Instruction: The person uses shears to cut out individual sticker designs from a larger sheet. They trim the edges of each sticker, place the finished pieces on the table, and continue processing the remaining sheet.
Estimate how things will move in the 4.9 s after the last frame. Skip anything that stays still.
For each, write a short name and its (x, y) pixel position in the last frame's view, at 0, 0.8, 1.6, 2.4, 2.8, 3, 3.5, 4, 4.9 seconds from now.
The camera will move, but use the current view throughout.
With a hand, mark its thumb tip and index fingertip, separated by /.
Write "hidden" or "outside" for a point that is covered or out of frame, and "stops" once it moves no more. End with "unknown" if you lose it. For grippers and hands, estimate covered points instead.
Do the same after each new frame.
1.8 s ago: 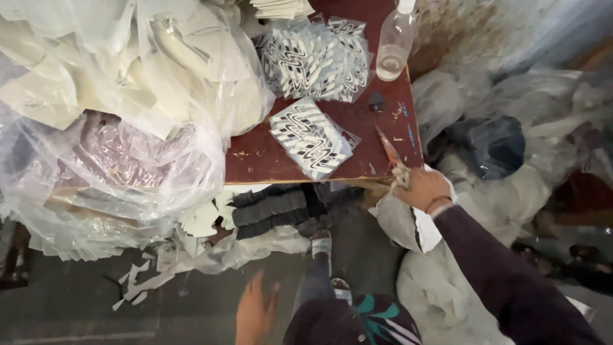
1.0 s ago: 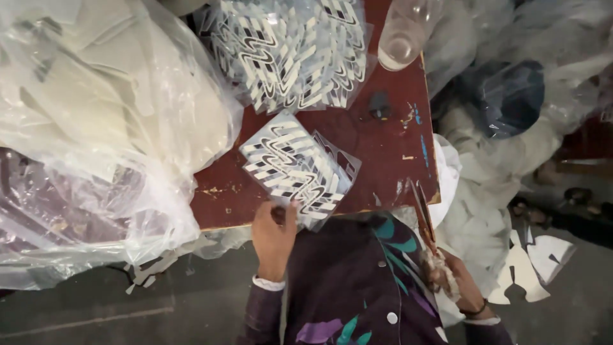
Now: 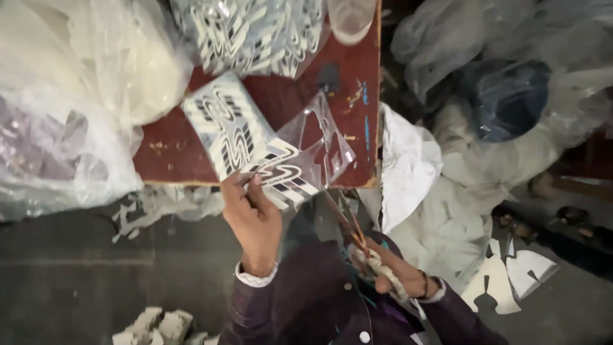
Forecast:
large shears with wrapped handles: (358, 240) (325, 273) (310, 300) (332, 236) (351, 211) (358, 150) (266, 135) (258, 158) (387, 181)
clear striped sticker sheet: (285, 172) (281, 239) (267, 273) (291, 242) (269, 233) (238, 196) (209, 162) (169, 139) (167, 127)
neat stack of striped stickers: (228, 125) (228, 125) (228, 125) (228, 125) (228, 125) (228, 125) (215, 128) (178, 118) (178, 118)
left hand: (253, 178)/(246, 174) (249, 249)/(243, 245) (234, 284)/(223, 280) (269, 241)/(257, 237) (249, 232)/(238, 230) (213, 199)/(206, 199) (184, 161)/(183, 160) (138, 136)/(138, 135) (231, 24)/(226, 7)
right hand: (373, 275)/(348, 246) (309, 321)/(318, 305) outside/(303, 337) (339, 285)/(342, 274) (341, 260)/(350, 258) (331, 185)/(330, 185) (243, 161)/(261, 148) (236, 186)/(248, 167) (360, 205)/(369, 201)

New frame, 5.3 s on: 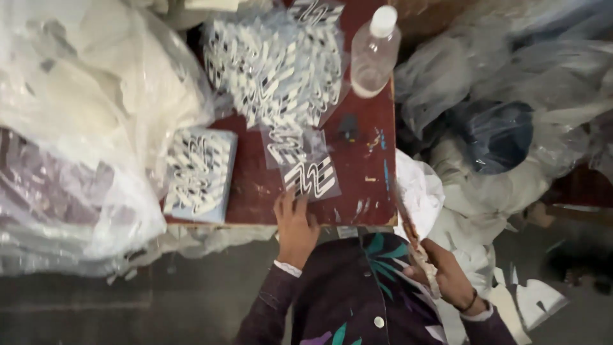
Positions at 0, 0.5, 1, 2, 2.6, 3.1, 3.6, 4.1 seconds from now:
large shears with wrapped handles: (414, 240) (394, 243) (407, 264) (383, 238) (377, 234) (371, 234) (396, 234) (378, 240)
clear striped sticker sheet: (308, 178) (289, 162) (330, 207) (331, 212) (340, 227) (334, 237) (229, 204) (178, 184)
left hand: (308, 211)/(307, 192) (291, 186)/(285, 178) (320, 198)/(298, 186) (340, 222)/(312, 197) (343, 237)/(318, 209) (338, 248)/(315, 218) (245, 209)/(212, 189) (213, 187)/(179, 167)
right hand: (405, 267)/(411, 252) (396, 282)/(395, 251) (413, 291)/(406, 258) (379, 272)/(391, 265) (370, 268)/(375, 260) (367, 265)/(382, 270) (391, 255)/(416, 252) (375, 272)/(397, 269)

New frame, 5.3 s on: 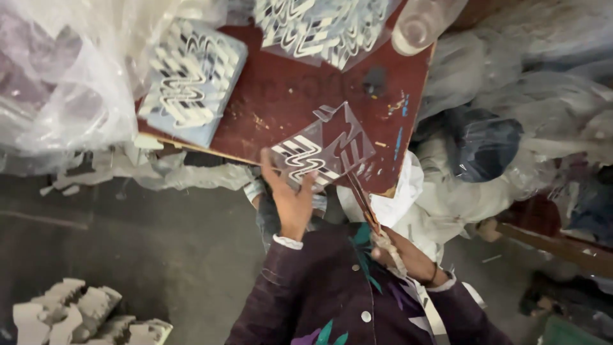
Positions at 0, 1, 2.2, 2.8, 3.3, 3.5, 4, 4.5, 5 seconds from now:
large shears with wrapped handles: (374, 225) (353, 207) (347, 224) (368, 159) (351, 144) stops
clear striped sticker sheet: (306, 161) (314, 174) (138, 99) (178, 95) (256, 124) (260, 121) (266, 123) (262, 121) (257, 122)
small dark flat scraper: (374, 81) (374, 81) (374, 81) (374, 81) (363, 84) (372, 82) (394, 78) (308, 145) (388, 133)
left hand: (311, 171)/(277, 154) (322, 195)/(303, 161) (173, 130)/(153, 97) (173, 111)/(161, 102) (258, 160)/(240, 136) (264, 182)/(248, 155) (273, 187)/(257, 154) stops
right hand: (372, 253)/(369, 232) (342, 235)/(355, 237) (363, 235)/(367, 220) (393, 184)/(399, 165) (366, 92)/(365, 79) (360, 90)/(354, 83) (394, 84)/(389, 76) (329, 146)/(322, 140) (394, 148)/(382, 135)

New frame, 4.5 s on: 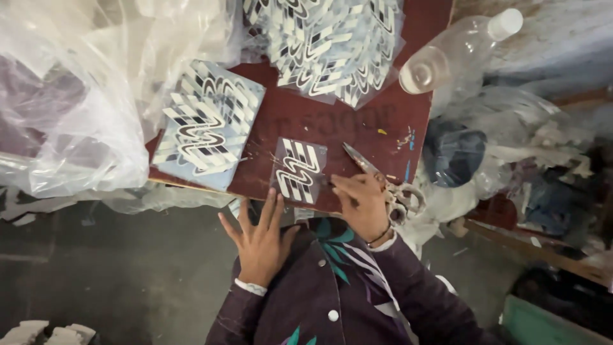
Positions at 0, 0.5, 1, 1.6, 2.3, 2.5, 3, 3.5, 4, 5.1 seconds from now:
clear striped sticker sheet: hidden hidden hidden hidden hidden hidden (187, 149) (187, 149) (187, 149) (279, 185)
clear striped sticker sheet: (199, 144) (199, 144) (199, 144) (199, 144) (180, 156) (191, 161) (286, 171) (291, 167) (293, 163) hidden
clear striped sticker sheet: (298, 171) (294, 173) (285, 167) (279, 176) (271, 183) (271, 183) (271, 183) hidden hidden hidden
small dark flat scraper: (330, 184) (403, 168) hidden hidden hidden hidden hidden hidden hidden hidden
left hand: (298, 227)/(279, 196) (296, 229)/(280, 196) (292, 230)/(277, 201) (290, 227)/(274, 197) (221, 186)/(196, 164) (218, 189)/(217, 176) (285, 218)/(285, 198) (293, 225)/(282, 197) (300, 230)/(285, 200) (292, 218)/(293, 203)
right hand: (352, 185)/(346, 179) (410, 182)/(399, 171) (294, 206)/(299, 169) (300, 197)/(288, 170) (331, 209)/(322, 203) (337, 212)/(332, 205) (325, 196)/(320, 188) (285, 190)/(283, 152) (304, 218)/(295, 189) (330, 206)/(328, 201)

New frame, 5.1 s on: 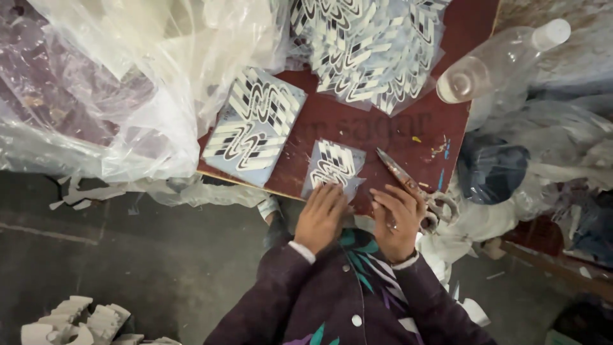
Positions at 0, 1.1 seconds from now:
left hand: (339, 208)/(341, 194) (317, 219)/(313, 195)
right hand: (378, 200)/(377, 194) (339, 206)/(334, 175)

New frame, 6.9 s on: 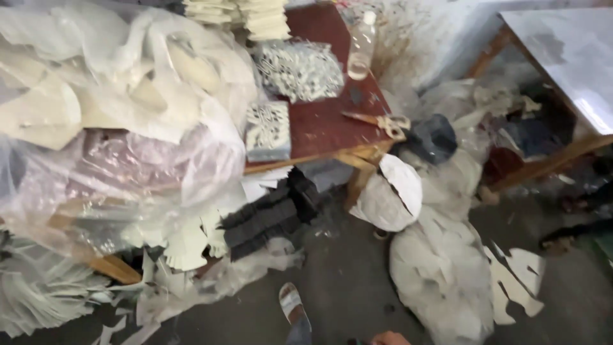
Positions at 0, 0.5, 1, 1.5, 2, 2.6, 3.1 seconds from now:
large shears with wrapped handles: (378, 122) (378, 122) (369, 125) (379, 146) (395, 118) (381, 106) (381, 106)
bunch of clear sticker sheets: hidden hidden (274, 53) (278, 52) (321, 89) (338, 108) (340, 107)
left hand: (285, 340)/(278, 325) (277, 246)/(270, 239) (305, 113)/(299, 110) (290, 69)/(278, 58) (326, 116)/(324, 103) (338, 168)/(325, 155) (351, 151)/(332, 148)
right hand: (375, 343)/(375, 339) (361, 188)/(363, 182) (379, 126)/(379, 113) (392, 153)/(395, 148) (404, 135)/(411, 130) (355, 128)/(352, 115) (356, 132)/(349, 128)

